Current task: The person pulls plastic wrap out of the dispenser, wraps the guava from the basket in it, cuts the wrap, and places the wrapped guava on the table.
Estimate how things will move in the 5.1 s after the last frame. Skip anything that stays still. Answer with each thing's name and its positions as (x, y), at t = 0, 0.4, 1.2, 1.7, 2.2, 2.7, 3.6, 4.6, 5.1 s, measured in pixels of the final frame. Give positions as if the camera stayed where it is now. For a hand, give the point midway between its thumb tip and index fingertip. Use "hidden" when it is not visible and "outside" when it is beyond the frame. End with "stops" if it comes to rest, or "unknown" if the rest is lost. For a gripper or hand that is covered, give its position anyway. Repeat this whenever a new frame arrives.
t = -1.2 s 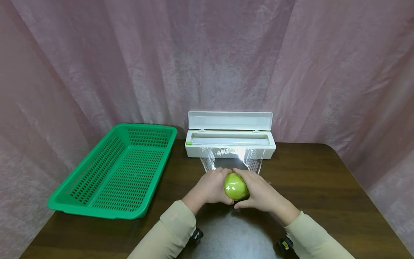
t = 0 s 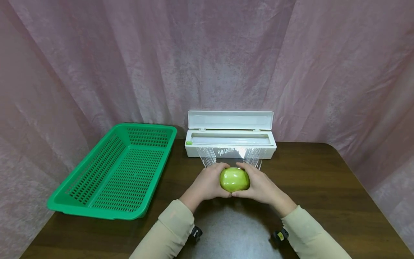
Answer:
clear plastic wrap sheet: (231, 158) (231, 159) (232, 161) (232, 162) (231, 159) (231, 156) (230, 156) (216, 162) (216, 162)
left hand: (229, 180) (229, 181) (228, 180) (230, 181) (228, 178) (228, 175) (226, 173) (214, 160) (208, 157)
right hand: (232, 179) (233, 178) (234, 179) (235, 179) (232, 177) (232, 174) (231, 168) (233, 150) (225, 151)

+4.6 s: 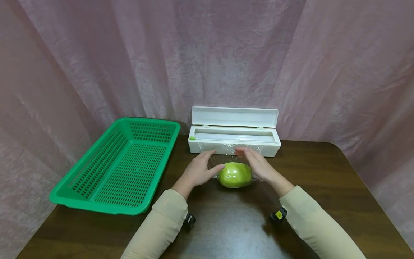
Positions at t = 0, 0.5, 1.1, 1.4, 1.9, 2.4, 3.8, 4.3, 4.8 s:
left hand: (218, 157) (212, 154) (205, 149) (202, 147) (198, 142) (194, 138) (192, 141) stops
right hand: (237, 148) (229, 148) (222, 149) (219, 148) (215, 147) (210, 145) (195, 140) (193, 139) (191, 140)

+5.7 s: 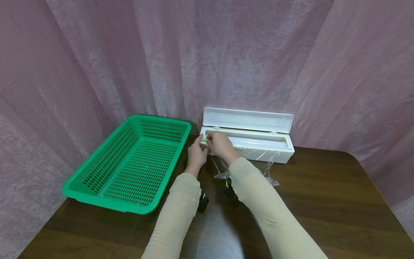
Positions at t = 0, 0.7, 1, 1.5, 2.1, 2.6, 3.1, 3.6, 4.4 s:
small green slide cutter: (204, 140) (208, 140) (209, 140) (211, 140) stops

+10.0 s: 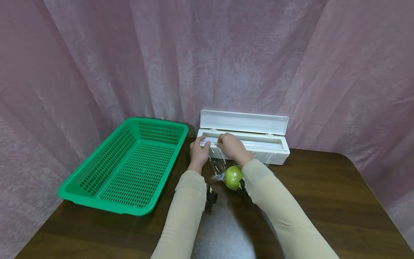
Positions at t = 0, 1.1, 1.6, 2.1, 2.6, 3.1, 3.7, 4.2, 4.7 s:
small green slide cutter: (217, 144) (217, 143) (218, 144) (218, 144) (219, 144) (221, 144) (222, 144) (225, 144) (227, 145)
right hand: (215, 144) (216, 145) (217, 145) (218, 145) (219, 145) (220, 145) (221, 145) stops

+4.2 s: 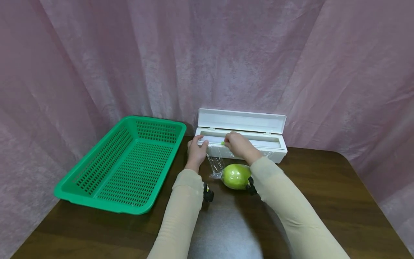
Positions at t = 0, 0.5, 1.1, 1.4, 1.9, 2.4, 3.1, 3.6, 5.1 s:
small green slide cutter: (223, 143) (225, 144) (226, 143) (227, 143) (228, 143) (229, 144) (231, 143) stops

